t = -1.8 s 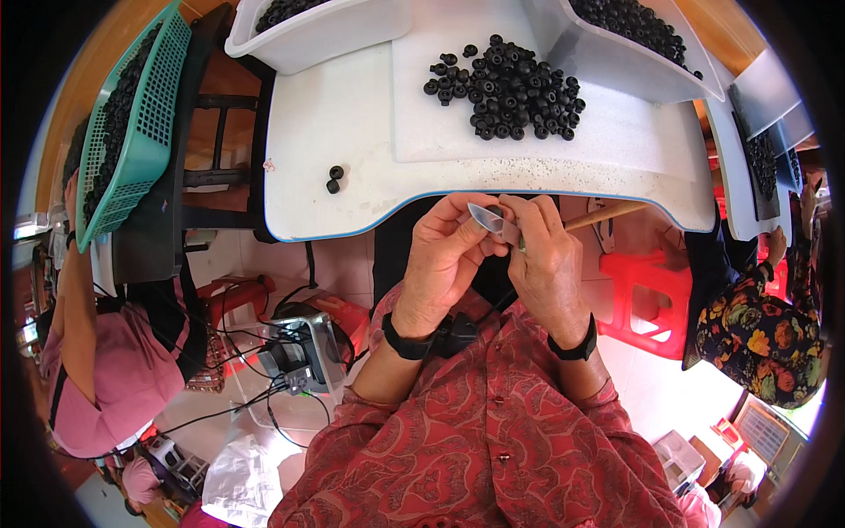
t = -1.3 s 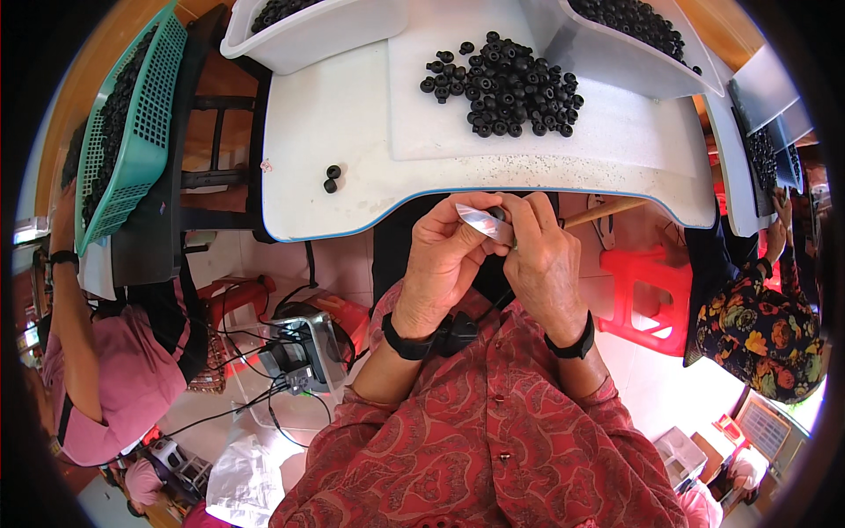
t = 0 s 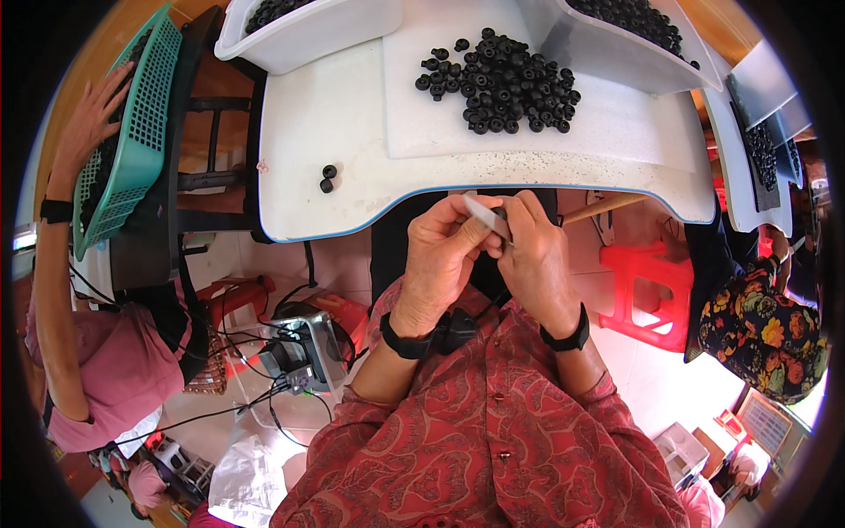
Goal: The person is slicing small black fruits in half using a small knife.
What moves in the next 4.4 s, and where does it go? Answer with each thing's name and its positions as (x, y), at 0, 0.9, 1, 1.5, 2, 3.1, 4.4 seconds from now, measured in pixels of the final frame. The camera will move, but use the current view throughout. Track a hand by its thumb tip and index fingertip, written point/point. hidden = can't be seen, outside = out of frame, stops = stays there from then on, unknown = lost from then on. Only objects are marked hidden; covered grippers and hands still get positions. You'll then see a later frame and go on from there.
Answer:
small knife with pale green handle: (499, 227) (545, 222) (544, 217) (547, 215) (557, 216) (547, 213) (500, 217)
small round black fruit: (498, 214) (489, 197) (490, 194) (456, 130) hidden hidden hidden
small round black fruit: hidden hidden hidden hidden hidden (471, 133) (485, 193)
left hand: (483, 220)/(493, 203) (477, 200)/(485, 187) (476, 195)/(484, 183) (441, 124)/(449, 125) outside/(358, 0) (480, 138)/(470, 116) (469, 201)/(478, 178)
right hand: (503, 226)/(502, 206) (501, 208)/(502, 201) (499, 205)/(503, 198) (509, 211)/(515, 212) (520, 211)/(524, 212) (515, 211)/(519, 210) (503, 209)/(502, 191)

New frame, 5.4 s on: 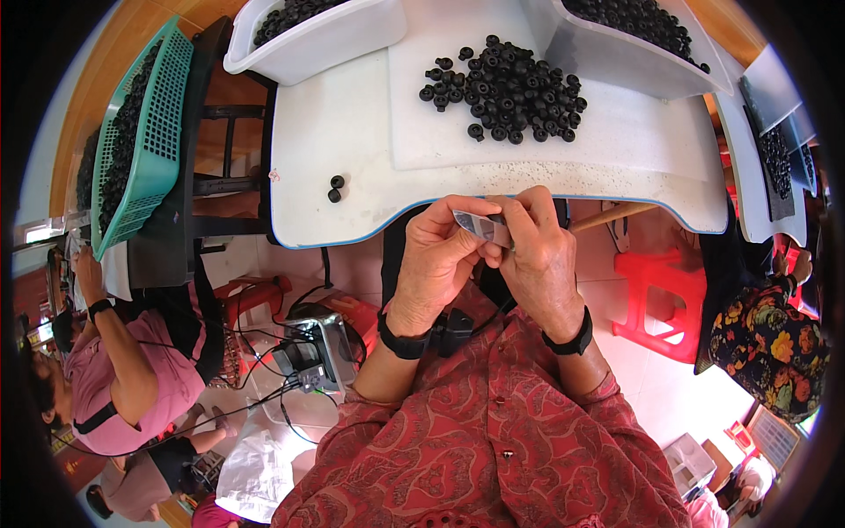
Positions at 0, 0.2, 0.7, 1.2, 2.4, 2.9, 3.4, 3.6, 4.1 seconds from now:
small knife with pale green handle: (498, 234) (498, 233) (536, 217) (555, 226) (550, 210) (550, 223) (549, 223) (551, 224) (544, 222)
small round black fruit: (475, 131) (475, 131) (475, 131) (475, 131) (475, 131) (475, 131) (475, 131) (477, 131) (484, 168)
left hand: (477, 225)/(488, 207) (478, 227)/(489, 211) (478, 216)/(486, 208) (481, 210)/(485, 202) (488, 210)/(492, 204) (292, 2)/outside (467, 119)/(459, 117) (491, 140)/(473, 128) (479, 180)/(483, 152)
right hand: (494, 234)/(499, 203) (493, 232)/(499, 203) (521, 212)/(517, 193) (506, 218)/(508, 206) (516, 199)/(509, 211) (516, 212)/(516, 222) stops

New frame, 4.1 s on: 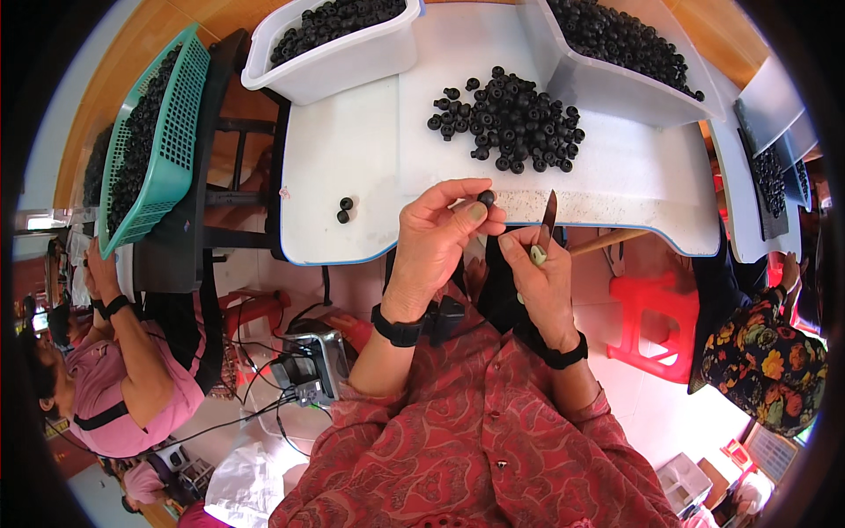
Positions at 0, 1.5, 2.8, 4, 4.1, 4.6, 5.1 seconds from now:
small knife with pale green handle: (540, 248) (497, 254) (494, 257) (533, 245) (531, 242) (546, 243) (541, 240)
small round black fruit: (486, 198) (491, 239) (490, 238) (482, 228) (482, 226) (486, 246) (488, 245)
left hand: (480, 208)/(485, 182) (478, 243)/(486, 227) (473, 251)/(479, 234) (472, 227)/(471, 228) (473, 224)/(472, 225) (474, 236)/(477, 235) (473, 232)/(479, 236)
right hand: (510, 239)/(510, 245) (493, 255)/(504, 224) (497, 251)/(503, 226) (492, 235)/(498, 230) (491, 232)/(498, 233) (503, 242)/(504, 240) (506, 236)/(503, 243)

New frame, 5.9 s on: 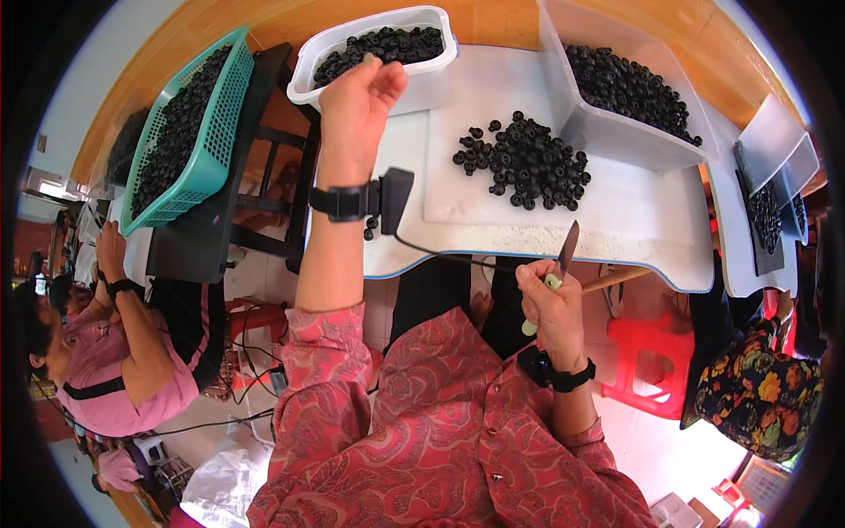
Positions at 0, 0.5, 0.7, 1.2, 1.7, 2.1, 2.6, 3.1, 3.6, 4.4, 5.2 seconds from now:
small knife with pale green handle: (554, 277) (547, 277) (546, 278) (549, 276) (553, 277) (514, 279) (511, 277) (512, 281) (533, 265) (555, 271) (552, 275)
small round black fruit: (469, 166) (469, 165) (472, 166) (488, 196) (506, 252) (508, 257) (512, 262) (512, 264) (510, 300) (505, 265) hidden
left hand: (375, 60)/(383, 60) (477, 176)/(465, 163) (479, 176)/(465, 164) (485, 206)/(488, 188) (489, 251)/(505, 233) (492, 260)/(505, 246) (496, 266)/(508, 249) (495, 269)/(505, 255) (494, 291)/(501, 288) (491, 260)/(495, 257) (405, 98)/(408, 100)
right hand: (524, 270)/(526, 280) (516, 270)/(518, 281) (515, 271)/(518, 280) (519, 269)/(518, 279) (522, 267)/(519, 269) (516, 276)/(523, 258) (510, 278)/(524, 262) (510, 278)/(523, 261) (538, 271)/(539, 267) (522, 260)/(517, 269) (527, 261)/(522, 271)

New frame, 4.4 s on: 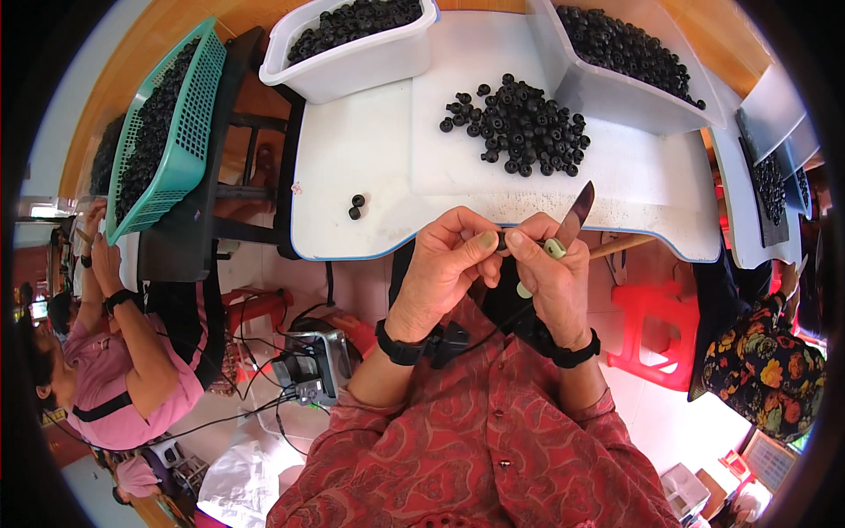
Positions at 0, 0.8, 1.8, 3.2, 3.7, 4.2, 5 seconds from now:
small knife with pale green handle: (557, 244) (554, 247) (548, 245) (514, 251) (514, 248) (510, 254) (505, 258)
small round black fruit: (446, 125) (446, 125) (492, 187) (511, 228) (515, 232) (512, 235) (513, 239)
left hand: (487, 234)/(490, 231) (383, 68)/(387, 71) (470, 172)/(492, 170) (489, 221)/(507, 216) (495, 232)/(510, 219) (493, 238)/(500, 226) (492, 241)/(499, 233)
right hand: (520, 233)/(515, 243) (525, 233)/(521, 244) (518, 233)/(516, 245) (513, 250)/(523, 219) (508, 252)/(524, 218) stops

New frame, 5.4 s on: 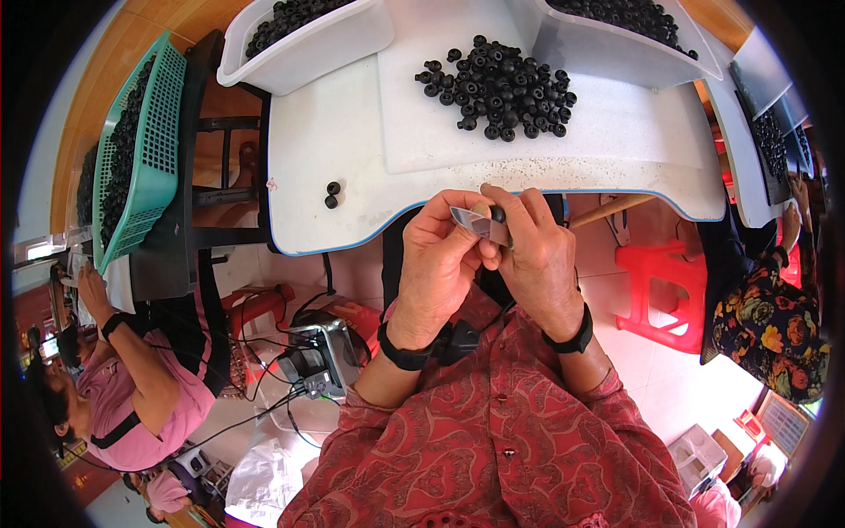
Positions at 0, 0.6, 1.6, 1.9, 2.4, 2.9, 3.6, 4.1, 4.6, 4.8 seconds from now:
small knife with pale green handle: (494, 231) (496, 227) (550, 225) (555, 218) (558, 219) (556, 220) (565, 223) (556, 219) stops
left hand: (474, 212)/(482, 203) (472, 211)/(481, 207) (468, 216)/(474, 204) (482, 220)/(488, 211) (491, 214)/(494, 202) (472, 208)/(486, 204) (477, 215)/(485, 201) (478, 214)/(484, 196) (479, 220)/(489, 205) (479, 226)/(488, 212)
right hand: (495, 233)/(495, 191) (501, 226)/(504, 186) (504, 211)/(494, 215) (520, 210)/(509, 218) (533, 205)/(513, 213) (522, 208)/(508, 212) (521, 214)/(512, 212) (506, 215)/(503, 205) (515, 213)/(509, 218) (518, 209)/(508, 215)

